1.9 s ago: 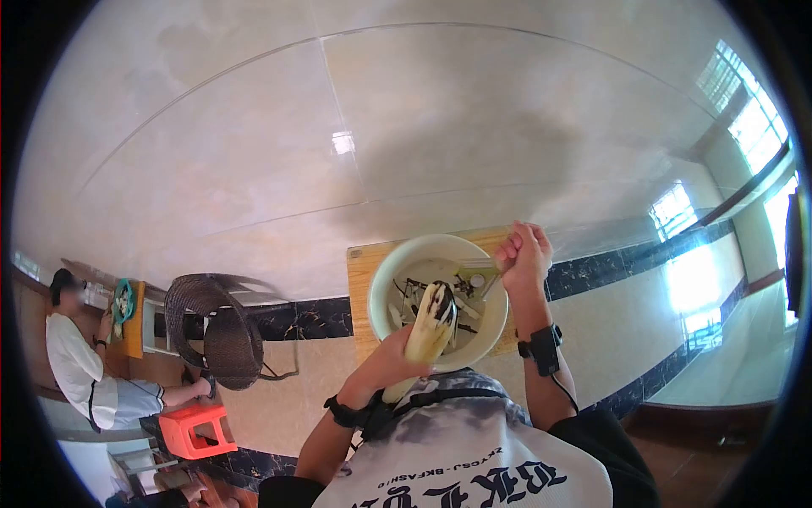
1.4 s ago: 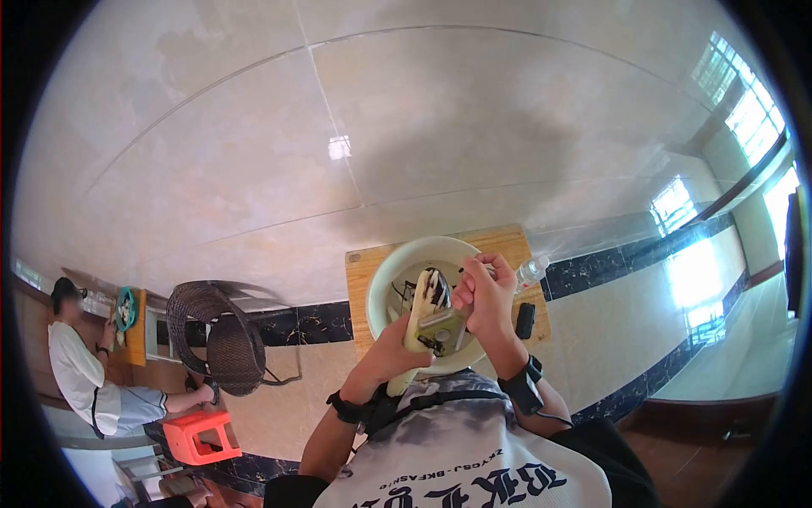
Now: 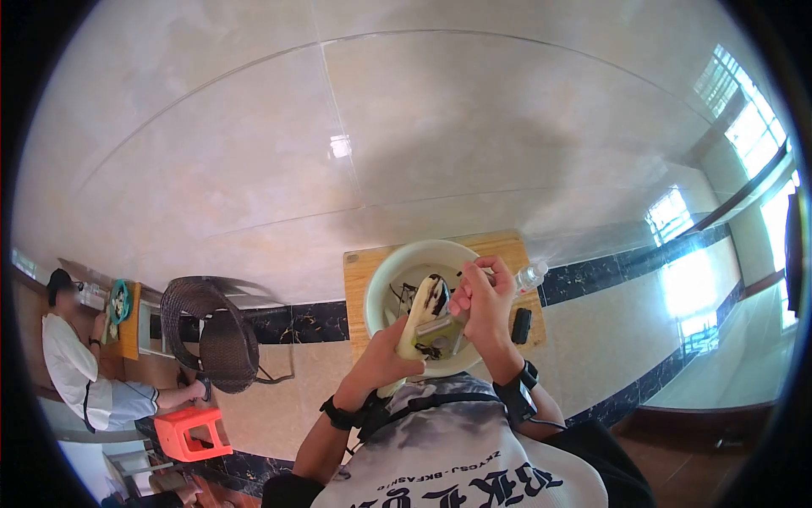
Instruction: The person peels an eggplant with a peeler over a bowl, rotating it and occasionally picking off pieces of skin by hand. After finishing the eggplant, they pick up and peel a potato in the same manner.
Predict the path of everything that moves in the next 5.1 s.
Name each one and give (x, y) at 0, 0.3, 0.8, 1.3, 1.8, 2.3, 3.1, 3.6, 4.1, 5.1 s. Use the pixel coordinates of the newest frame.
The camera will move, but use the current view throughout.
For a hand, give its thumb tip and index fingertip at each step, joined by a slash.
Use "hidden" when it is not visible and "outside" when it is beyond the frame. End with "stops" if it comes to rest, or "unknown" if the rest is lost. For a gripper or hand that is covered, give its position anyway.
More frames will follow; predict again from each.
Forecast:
green and metal peeler: (444, 326) (445, 325) (471, 299) (461, 305) (465, 317) (462, 285) (472, 310) (458, 315) (458, 316) (468, 296)
left hand: (423, 366)/(421, 322) (421, 368)/(418, 324) (427, 360)/(409, 317) (430, 348)/(409, 315) (435, 346)/(421, 314) (427, 344)/(416, 319) (433, 347)/(422, 318) (432, 346)/(420, 320) (446, 357)/(437, 314) (443, 357)/(432, 320)
right hand: (467, 263)/(475, 267) (473, 261)/(479, 266) (509, 238)/(515, 241) (497, 260)/(494, 242) (501, 260)/(499, 253) (502, 247)/(492, 251) (512, 248)/(514, 249) (484, 268)/(491, 269) (473, 245)/(483, 255) (500, 234)/(508, 245)

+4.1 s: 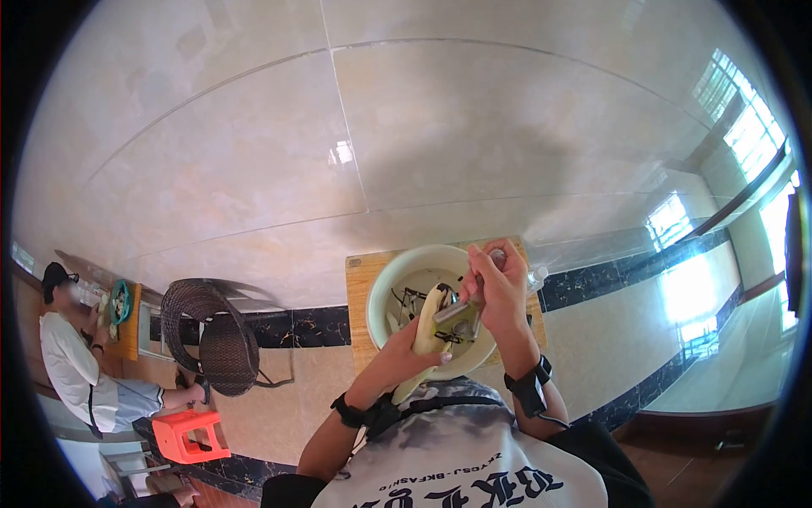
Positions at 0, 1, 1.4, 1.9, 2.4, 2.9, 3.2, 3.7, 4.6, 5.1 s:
partly peeled eggplant: (429, 333) (431, 333) (426, 328) (433, 332) (430, 329) (432, 333) (433, 335) (442, 344) (429, 329) (447, 333)
green and metal peeler: (461, 316) (471, 297) (465, 307) (472, 293) (458, 320) (480, 292) (456, 325) (479, 288) (446, 323) (477, 292)
left hand: (449, 358)/(439, 316) (446, 357)/(435, 322) (442, 349)/(425, 316) (448, 361)/(430, 316) (446, 354)/(429, 320) (446, 360)/(427, 329) (445, 361)/(425, 323) (442, 369)/(426, 331) (438, 351)/(416, 323) (456, 364)/(436, 328)
right hand: (475, 248)/(485, 257) (502, 237)/(509, 248) (494, 251)/(502, 260) (510, 246)/(515, 256) (489, 267)/(498, 274) (519, 247)/(525, 255) (480, 272)/(488, 277) (517, 246)/(522, 253) (468, 278)/(474, 291) (518, 242)/(520, 258)

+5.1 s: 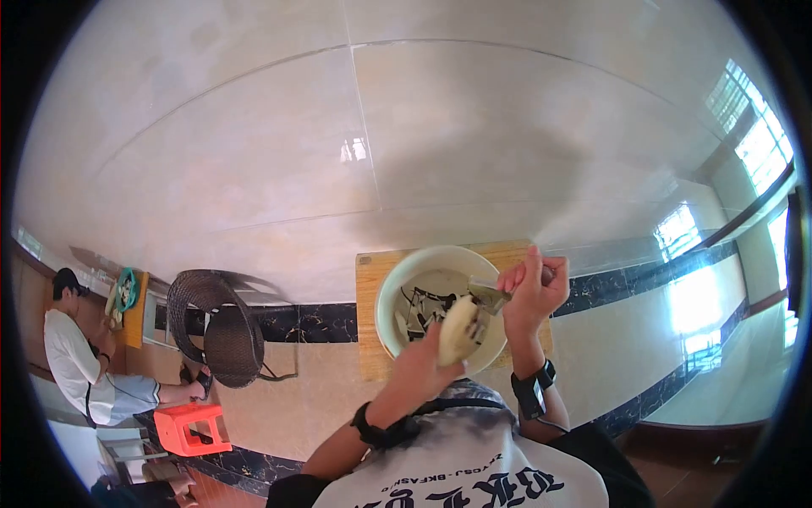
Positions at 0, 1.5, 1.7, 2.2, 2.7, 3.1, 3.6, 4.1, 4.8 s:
partly peeled eggplant: (457, 335) (420, 326) (423, 327) (421, 323) (422, 325) (416, 326) (409, 338) stops
green and metal peeler: (490, 296) (492, 305) (482, 310) (474, 309) (473, 310) (470, 314) (469, 320) stops
left hand: (464, 367)/(446, 330) (439, 358)/(430, 322) (438, 362)/(441, 327) (439, 363)/(444, 320) (444, 364)/(445, 320) (439, 364)/(439, 321) (432, 373)/(436, 332) (430, 378)/(436, 335) (431, 380)/(436, 332)
right hand: (533, 247)/(534, 264) (534, 250)/(536, 263) (530, 253)/(528, 265) (519, 251)/(516, 257) (513, 255)/(511, 260) (510, 260)/(507, 265) (519, 262)/(517, 268) stops

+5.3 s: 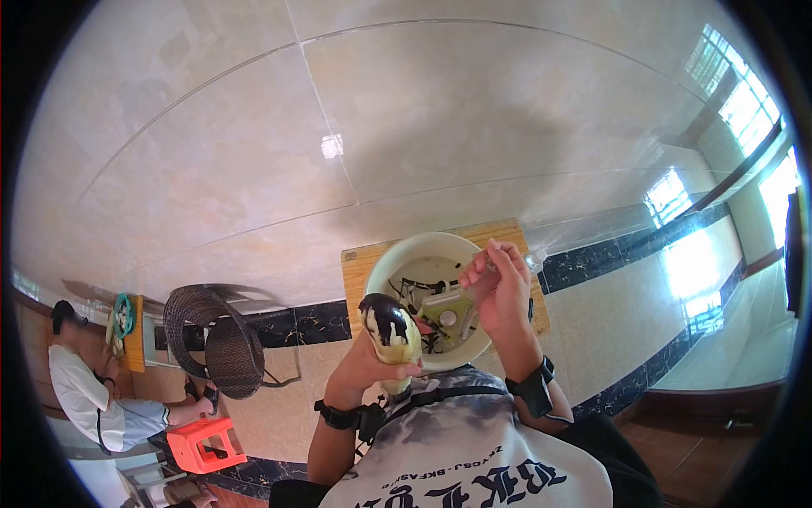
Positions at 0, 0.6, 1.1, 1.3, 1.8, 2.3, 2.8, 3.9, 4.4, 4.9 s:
partly peeled eggplant: (391, 337) (392, 337) (390, 336) (390, 337) (388, 340) (386, 335) (400, 323) (397, 324) (396, 324) (415, 319)
left hand: (419, 372)/(420, 323) (419, 374)/(419, 323) (418, 373)/(420, 324) (416, 372)/(420, 327) (414, 377)/(423, 330) (410, 369)/(415, 319) (420, 352)/(420, 304) (420, 359)/(422, 307) (422, 356)/(421, 311) (443, 339)/(434, 302)
right hand: (494, 244)/(492, 249) (496, 245)/(495, 250) (496, 243)/(495, 249) (497, 242)/(496, 248) (499, 243)/(498, 248) (503, 245)/(503, 248) (507, 246)/(506, 252) (503, 247)/(503, 254) (499, 247)/(500, 251) (474, 236)/(483, 251)

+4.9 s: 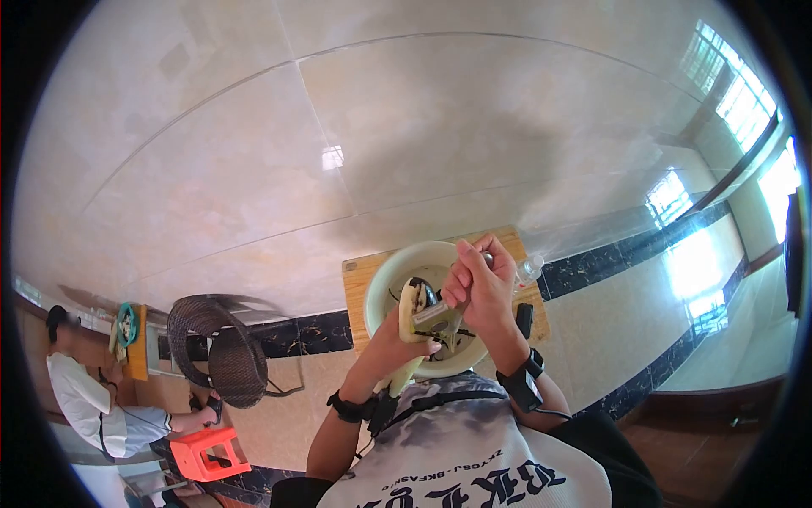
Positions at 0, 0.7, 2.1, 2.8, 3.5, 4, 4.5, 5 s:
partly peeled eggplant: (411, 325) (411, 324) (414, 326) (423, 323) (424, 326) (426, 318) (430, 320) (423, 316)
green and metal peeler: (441, 314) (439, 315) (449, 292) (437, 311) (471, 273) (431, 313) (470, 268) (435, 312)
left hand: (438, 344)/(430, 308) (427, 350)/(422, 301) (426, 357)/(415, 308) (439, 350)/(425, 304) (434, 355)/(420, 314) (432, 343)/(411, 312) (438, 349)/(420, 317) (435, 346)/(423, 309)
right hand: (464, 243)/(474, 257) (464, 246)/(478, 259) (478, 224)/(491, 236) (463, 242)/(475, 253) (517, 214)/(527, 227) (458, 247)/(466, 258) (509, 212)/(518, 221) (462, 251)/(472, 259)

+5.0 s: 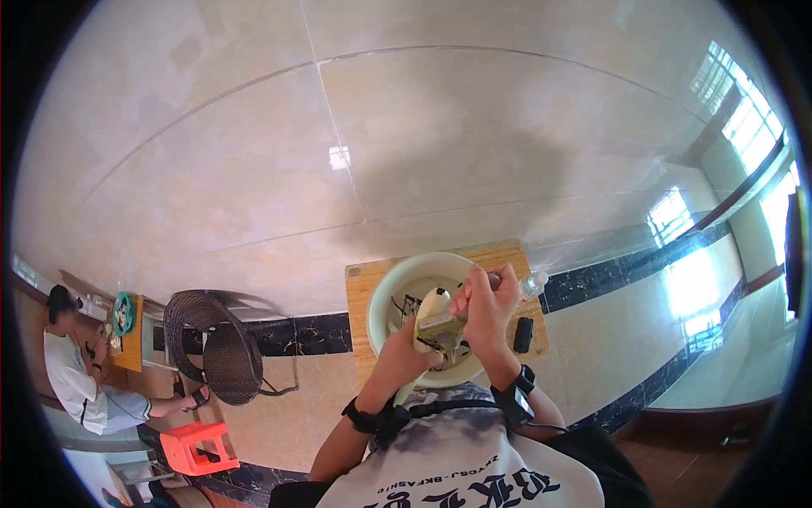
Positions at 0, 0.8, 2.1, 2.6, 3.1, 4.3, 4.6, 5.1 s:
partly peeled eggplant: (429, 328) (406, 329) (412, 336) (411, 340) (409, 337) (424, 363) (408, 344) (409, 343)
green and metal peeler: (443, 325) (451, 315) (440, 326) (453, 322) (439, 328) (464, 295) (455, 320) (440, 332)
left hand: (440, 358)/(429, 321) (426, 352)/(418, 316) (427, 368)/(430, 334) (427, 365)/(424, 335) (426, 367)/(430, 337) (431, 396)/(439, 362) (423, 370)/(424, 344) (429, 368)/(430, 341)
right hand: (473, 266)/(483, 275) (483, 253)/(496, 262) (465, 259)/(477, 266) (480, 255)/(493, 262) (472, 263)/(480, 275) (515, 238)/(522, 252) (509, 261)/(518, 275) (484, 278)/(493, 289)

